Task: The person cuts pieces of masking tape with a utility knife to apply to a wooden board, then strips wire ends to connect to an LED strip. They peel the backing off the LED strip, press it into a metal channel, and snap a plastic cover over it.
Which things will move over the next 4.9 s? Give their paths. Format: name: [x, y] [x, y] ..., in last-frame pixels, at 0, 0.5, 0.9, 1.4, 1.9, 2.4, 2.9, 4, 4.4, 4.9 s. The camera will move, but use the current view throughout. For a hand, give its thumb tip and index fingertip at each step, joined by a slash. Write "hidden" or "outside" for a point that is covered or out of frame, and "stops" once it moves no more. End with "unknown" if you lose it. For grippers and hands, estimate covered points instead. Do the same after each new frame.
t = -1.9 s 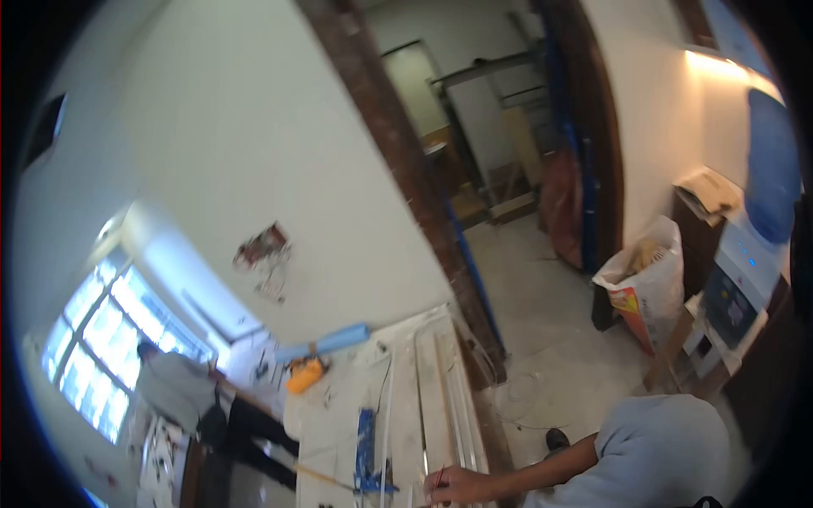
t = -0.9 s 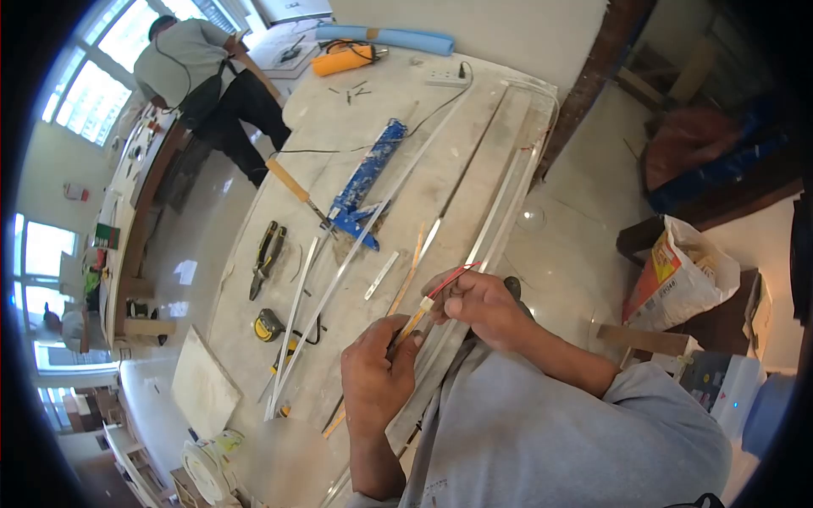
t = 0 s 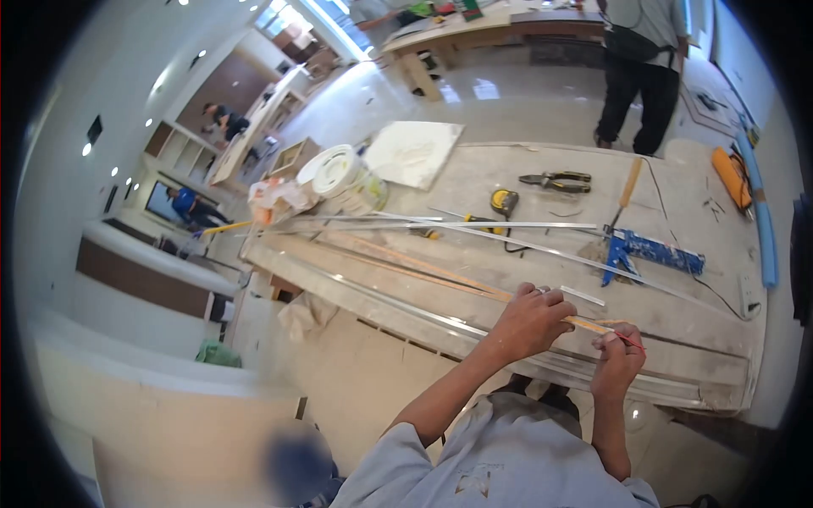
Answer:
yellow LED strip with red wires: [493, 292] [474, 302] [374, 354] [307, 398] [254, 359] [402, 423] [422, 444] [424, 445] [418, 442] [416, 437]
left hand: [566, 323]/[570, 310] [617, 366]/[623, 355] [537, 439]/[549, 425] [256, 374]/[269, 366] [264, 381]/[276, 383] [375, 432]/[381, 433] [399, 431]/[405, 432] [392, 437]/[396, 440] stops
right hand: [607, 332]/[606, 330] [492, 320]/[503, 290] [406, 356]/[398, 350] [390, 419]/[382, 413] [362, 448]/[369, 432] [374, 454]/[382, 438] [420, 494]/[425, 473] [469, 482]/[463, 461] [458, 472]/[455, 449] [453, 452]/[460, 439]

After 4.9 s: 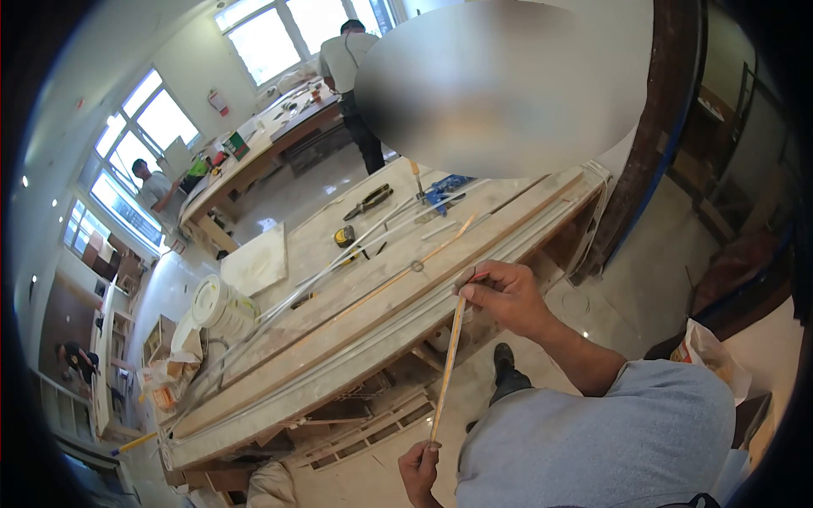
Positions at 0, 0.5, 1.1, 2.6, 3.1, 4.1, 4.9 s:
yellow LED strip with red wires: [447, 376] [250, 435] [353, 458] [342, 369] [330, 366] [431, 372] [431, 372]
long white plastic cover strip: [375, 241] [375, 241] [375, 241] [375, 241] [375, 241] [372, 237] [373, 377]
left hand: [432, 443]/[438, 441] [317, 451]/[321, 442] [304, 477]/[311, 470] [318, 388]/[319, 388] [294, 380]/[294, 376] [271, 291]/[270, 288] [278, 420]/[279, 411]
right hand: [467, 286]/[458, 279] [430, 415]/[423, 405] [446, 404]/[441, 395] [385, 342]/[382, 336] [384, 347]/[374, 337] [396, 310]/[393, 302] [393, 323]/[395, 315]

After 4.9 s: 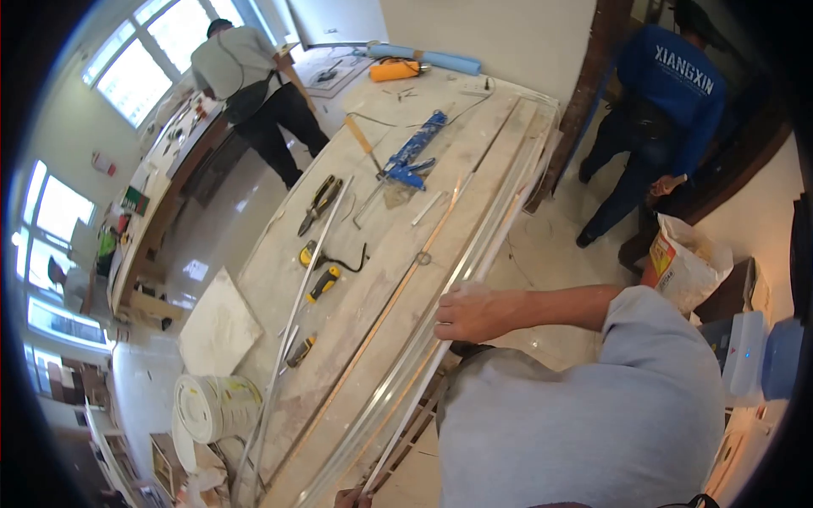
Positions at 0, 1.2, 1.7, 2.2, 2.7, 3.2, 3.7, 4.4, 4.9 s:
long white plastic cover strip: [418, 394] [398, 418] [378, 441] [347, 473] [346, 471] [335, 475] [329, 478] stops
left hand: [364, 496]/[358, 486] [351, 463]/[340, 464] [337, 491]/[332, 495] outside [315, 506]/outside [316, 506]/outside [316, 507]/outside [316, 507]/outside outside
right hand: [452, 340]/[449, 330] [424, 408]/[403, 411] [364, 450]/[347, 454] [332, 485]/[320, 484] [334, 483]/[323, 489] [338, 482]/[327, 489] stops

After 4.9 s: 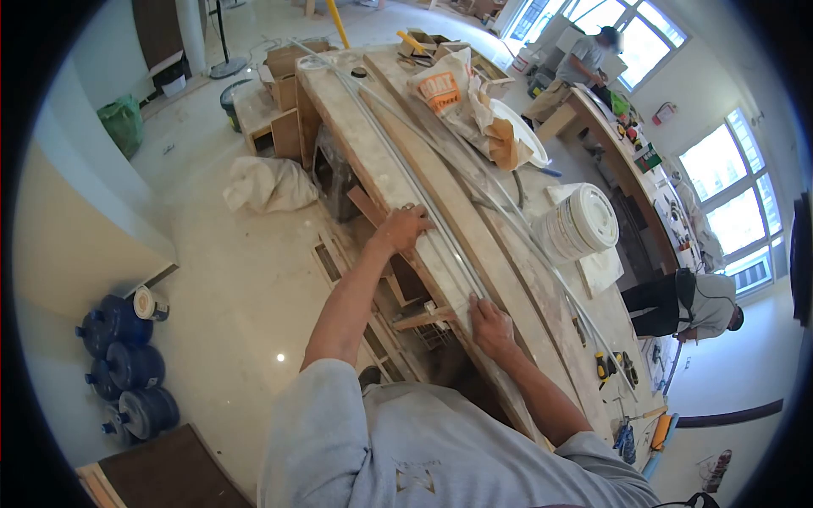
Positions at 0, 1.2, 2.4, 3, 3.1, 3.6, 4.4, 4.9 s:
long white plastic cover strip: [462, 282] [464, 283] [466, 285] [463, 268] [460, 262] [490, 321] [504, 356] [530, 409]
left hand: [420, 230]/[432, 223] [421, 229]/[429, 225] [417, 251]/[441, 240] [413, 254]/[442, 240] [413, 254]/[442, 240] [418, 275]/[449, 254] [410, 278]/[452, 251] [465, 319]/[492, 307]
right hand: [473, 312]/[474, 292] [474, 310]/[473, 291] [474, 315]/[476, 295] [463, 301]/[469, 271] [459, 295]/[464, 267] [448, 296]/[453, 290] [511, 388]/[516, 376] [504, 392]/[511, 388]

